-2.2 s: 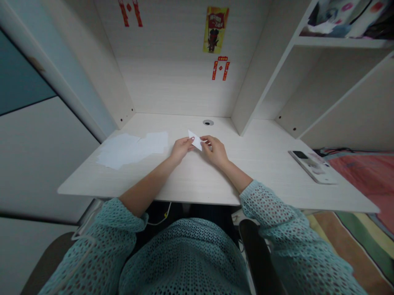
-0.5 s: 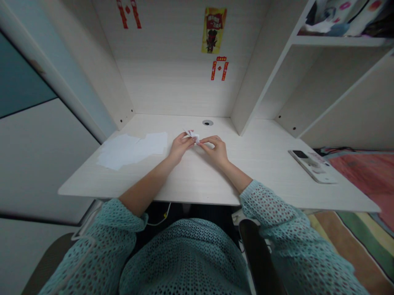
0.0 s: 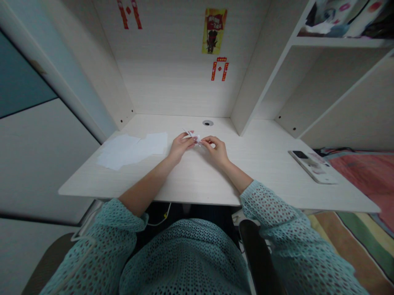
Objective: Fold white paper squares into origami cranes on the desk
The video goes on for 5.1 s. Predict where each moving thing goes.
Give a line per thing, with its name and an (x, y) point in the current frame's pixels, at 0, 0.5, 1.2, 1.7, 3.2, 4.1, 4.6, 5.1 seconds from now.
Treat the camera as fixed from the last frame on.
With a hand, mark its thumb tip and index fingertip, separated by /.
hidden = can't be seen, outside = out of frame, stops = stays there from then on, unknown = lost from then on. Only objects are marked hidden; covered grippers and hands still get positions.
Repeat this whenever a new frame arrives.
left hand: (197, 138)/(193, 132) (196, 139)/(195, 134) (196, 141)/(196, 134) (198, 142)/(199, 138) (196, 139)/(200, 137) (201, 146)/(199, 135) (197, 142)/(189, 125) (199, 145)/(197, 131)
right hand: (202, 142)/(201, 144) (203, 141)/(202, 144) (203, 141)/(202, 145) (209, 139)/(207, 138) (206, 145)/(197, 137) (208, 142)/(203, 137) stops

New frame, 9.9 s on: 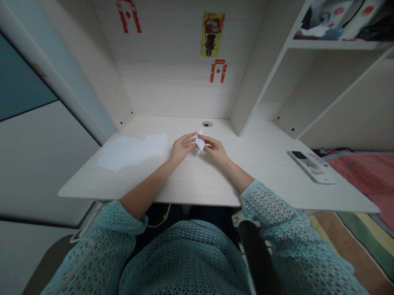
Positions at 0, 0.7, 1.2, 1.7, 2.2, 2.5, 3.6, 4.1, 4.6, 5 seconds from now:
left hand: (198, 145)/(196, 134) (196, 146)/(194, 134) (197, 145)/(197, 140) (198, 146)/(195, 140) (199, 147)/(198, 145) (198, 145)/(196, 141) (201, 147)/(199, 144) stops
right hand: (200, 147)/(198, 138) (199, 149)/(196, 142) (200, 147)/(200, 144) (201, 144)/(200, 143) (201, 144)/(202, 143) (202, 145)/(203, 143) (202, 143)/(203, 140) (201, 144)/(201, 140) (200, 145)/(200, 148) (199, 144)/(198, 148)

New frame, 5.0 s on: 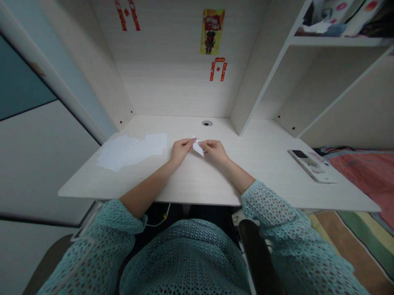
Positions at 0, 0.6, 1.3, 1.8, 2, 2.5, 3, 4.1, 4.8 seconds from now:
right hand: (199, 144)/(198, 147) (199, 144)/(198, 151) (197, 148)/(200, 153) (196, 148)/(198, 153) (196, 148)/(202, 154) (196, 149)/(201, 155) (195, 150)/(199, 155) (193, 149)/(194, 154) (193, 146)/(192, 151)

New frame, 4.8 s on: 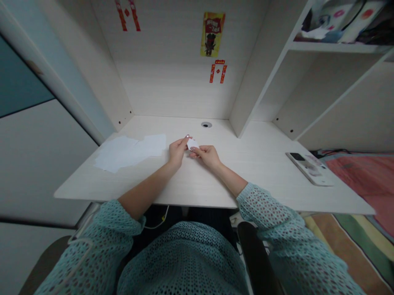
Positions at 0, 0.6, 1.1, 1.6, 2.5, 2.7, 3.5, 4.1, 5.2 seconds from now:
folded white origami paper: (193, 144) (194, 142) (189, 142) (183, 139) (192, 144) (193, 145) (198, 142) (198, 144) (201, 144)
left hand: (189, 137)/(193, 140) (193, 140)/(194, 145) (188, 138)/(190, 142) (181, 134)/(183, 139) (193, 142)/(193, 139) (194, 143)/(193, 138) (197, 145)/(196, 139) (196, 144)/(197, 140) (199, 144)/(199, 143)
right hand: (192, 148)/(191, 153) (193, 147)/(192, 152) (192, 149)/(191, 154) (201, 143)/(196, 140) (202, 145)/(199, 141) (198, 148)/(196, 137) (199, 148)/(198, 143) (201, 149)/(199, 142) (204, 143)/(201, 144)

